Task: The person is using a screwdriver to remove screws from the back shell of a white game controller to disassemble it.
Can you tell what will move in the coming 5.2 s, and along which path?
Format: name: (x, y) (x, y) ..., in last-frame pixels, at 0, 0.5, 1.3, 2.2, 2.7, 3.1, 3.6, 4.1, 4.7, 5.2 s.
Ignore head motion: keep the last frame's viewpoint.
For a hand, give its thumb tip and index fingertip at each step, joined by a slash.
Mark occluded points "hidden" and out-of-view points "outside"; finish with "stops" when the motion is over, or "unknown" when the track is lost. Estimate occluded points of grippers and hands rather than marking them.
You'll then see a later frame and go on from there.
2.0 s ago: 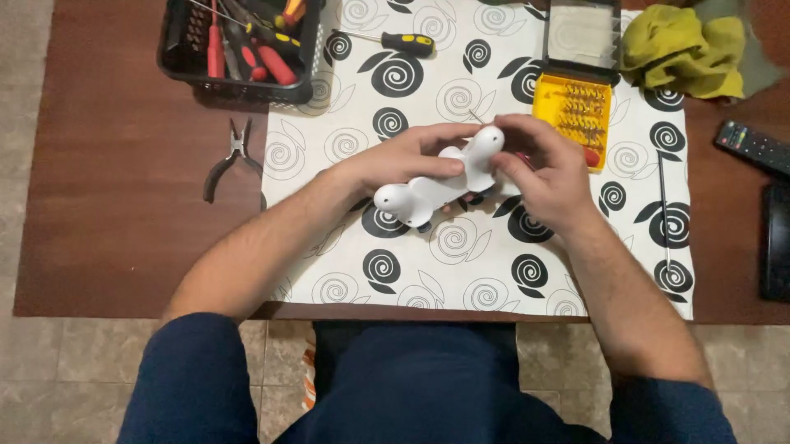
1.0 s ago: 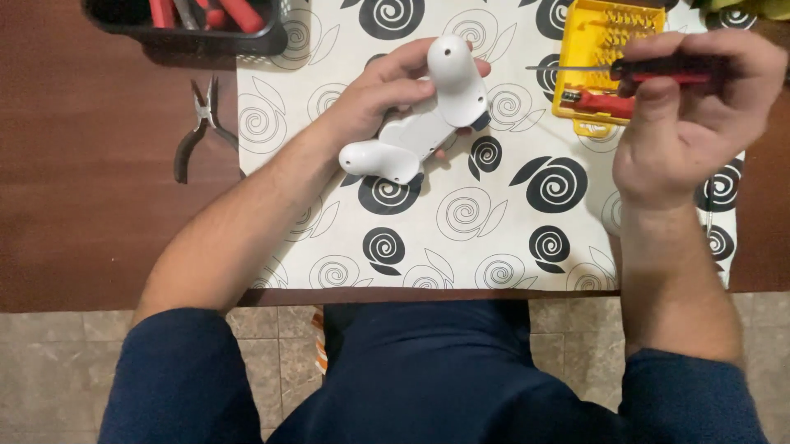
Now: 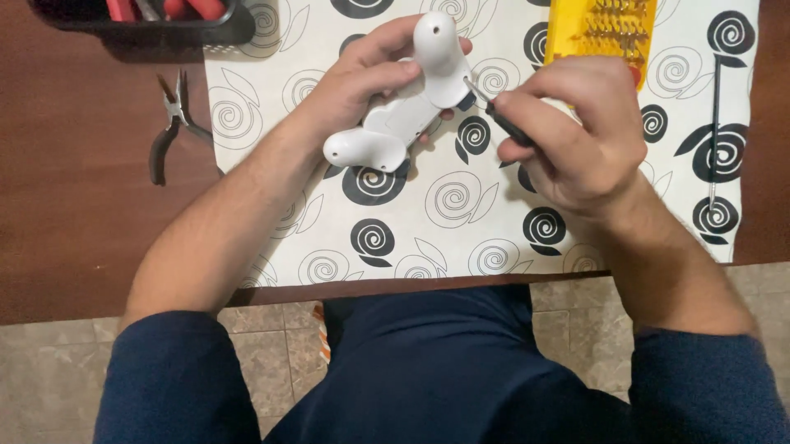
white game controller: (405, 107) (411, 105) (408, 97) (399, 89) stops
red and black screwdriver: (500, 116) (501, 86) (502, 84) (495, 47) (484, 40) (477, 50) (497, 39) (487, 37) (510, 36) (503, 39)
left hand: (423, 72)/(447, 30) (432, 58)/(453, 40) (426, 56)/(444, 11) (412, 44)/(434, 8) (407, 43)/outside (403, 41)/outside (411, 40)/outside (409, 38)/outside stops
right hand: (504, 149)/(504, 96) (527, 130)/(520, 89) (503, 93)/(509, 69) (470, 46)/(516, 41) (485, 21)/(531, 37) (476, 59)/(476, 37) (489, 44)/(504, 32) (487, 30)/(502, 18) (485, 32)/outside (492, 45)/(485, 12)

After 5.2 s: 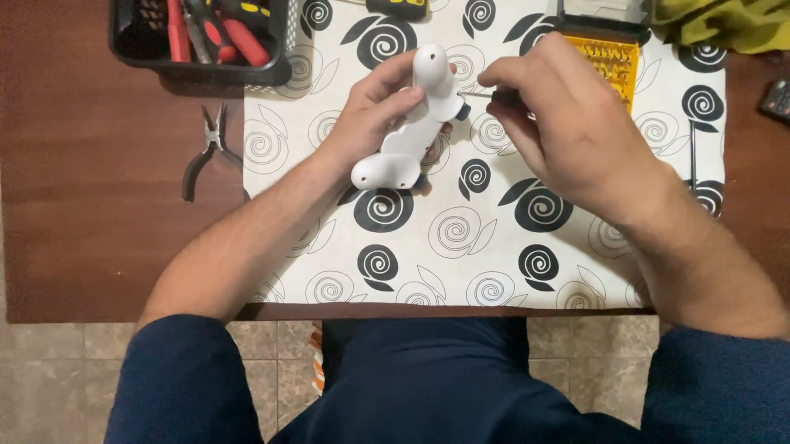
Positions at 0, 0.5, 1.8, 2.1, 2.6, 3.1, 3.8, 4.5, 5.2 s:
red and black screwdriver: (505, 97) (498, 96) (499, 100) (504, 96) (497, 98) (491, 84) stops
right hand: (495, 101)/(490, 76) (493, 102)/(493, 79) (508, 111)/(509, 79) (502, 97)/(522, 79) (482, 121)/(510, 89) (518, 78)/(497, 70) (537, 73)/(506, 64) (519, 78)/(522, 91) (521, 83)/(498, 62)

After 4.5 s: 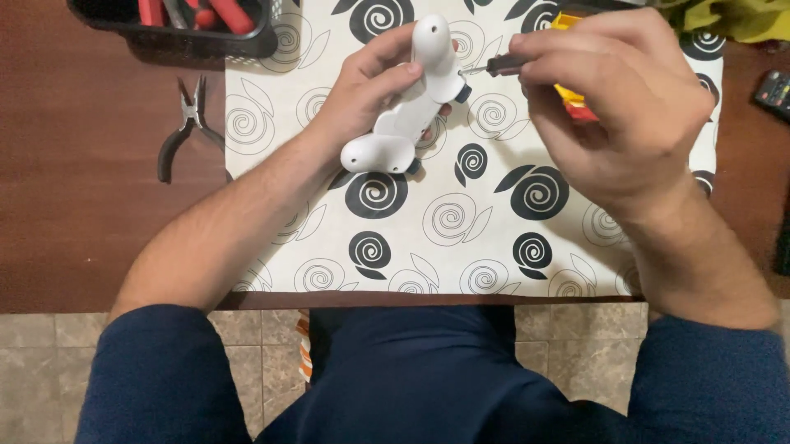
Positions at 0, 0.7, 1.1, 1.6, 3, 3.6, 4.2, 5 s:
white game controller: (409, 109) (407, 108) (410, 113) (405, 118) (408, 100) (406, 89) (402, 85) (408, 90)
red and black screwdriver: (505, 64) (505, 63) (503, 71) (557, 68) (523, 67) (514, 44) (501, 55) (522, 52)
left hand: (423, 68)/(437, 28) (425, 67)/(439, 28) (425, 72)/(443, 34) (413, 82)/(446, 49) (416, 60)/(421, 9) (411, 57)/(408, 7) (405, 51)/(401, 2) (414, 60)/(410, 9)
right hand: (529, 56)/(532, 70) (532, 61)/(509, 37) (520, 69)/(509, 69) (578, 70)/(598, 59) (516, 62)/(542, 68) (522, 34)/(510, 22) (501, 53)/(495, 39) (508, 43)/(528, 34)

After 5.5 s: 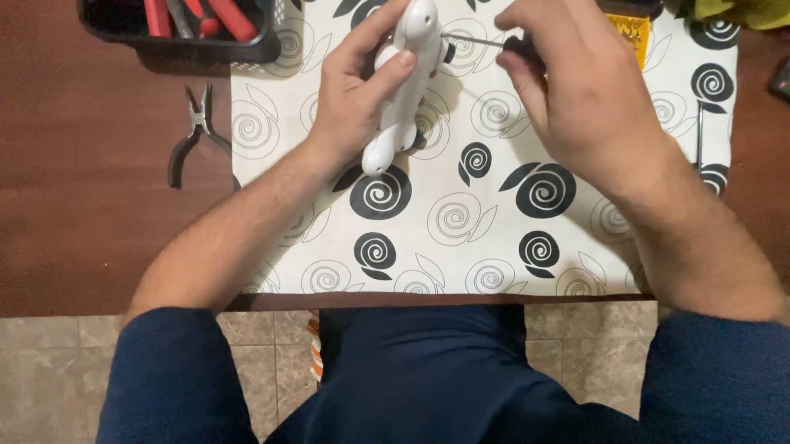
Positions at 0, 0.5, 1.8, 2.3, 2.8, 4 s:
white game controller: (406, 88) (405, 87) (414, 99) stops
red and black screwdriver: (517, 47) (520, 41) (556, 56) (522, 57) (506, 44) (503, 51)
left hand: (411, 55)/(406, 2) (409, 56)/(404, 1) (420, 57)/(429, 8) (424, 66)/(429, 15) (423, 54)/(430, 7) (428, 58)/(434, 13)
right hand: (512, 50)/(512, 24) (516, 40)/(518, 12) (577, 79)/(600, 50) (533, 67)/(537, 52) (529, 60)/(505, 57) (535, 52)/(510, 45)

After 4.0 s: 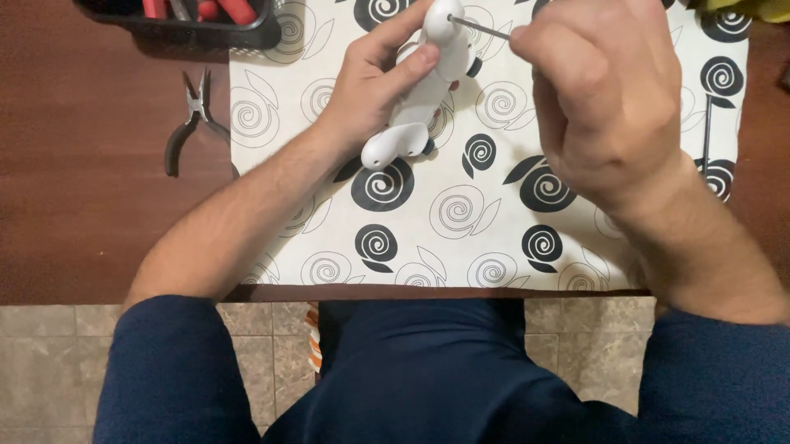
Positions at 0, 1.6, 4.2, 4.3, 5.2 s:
white game controller: (423, 92) (426, 93) (406, 122) (409, 121) (411, 138)
red and black screwdriver: (516, 41) (533, 39) (611, 12) (612, 12) (497, 96)
left hand: (435, 48)/(441, 1) (435, 54)/(443, 3) (430, 73)/(454, 46) (433, 72)/(456, 51) (456, 84)/(462, 72)
right hand: (550, 42)/(524, 34) (558, 44)/(547, 39) unknown

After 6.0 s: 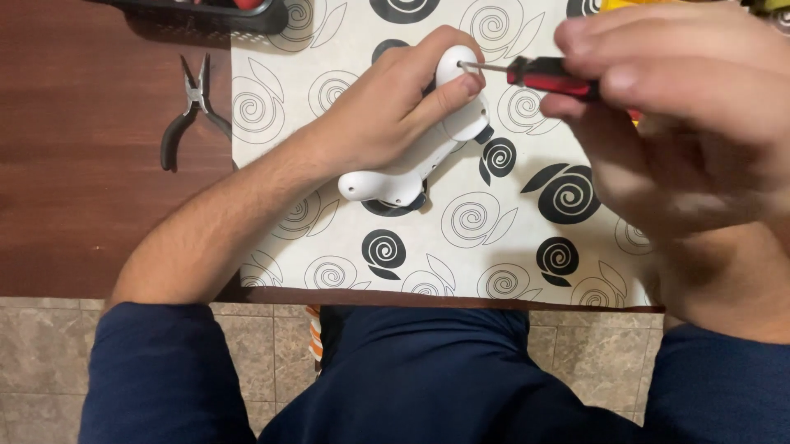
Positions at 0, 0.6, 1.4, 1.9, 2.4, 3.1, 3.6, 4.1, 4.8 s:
red and black screwdriver: (533, 74) (535, 71) (516, 83) (522, 75) (509, 82) (554, 92) (544, 61) (507, 82) (542, 80)
right hand: (545, 88)/(592, 92) (546, 93)/(585, 90) (528, 100)/(562, 88) (538, 96)/(556, 87) (524, 106)/(534, 97) (487, 116)/(542, 78) (533, 58)/(602, 22) (514, 90)/(513, 73) (523, 100)/(568, 75)

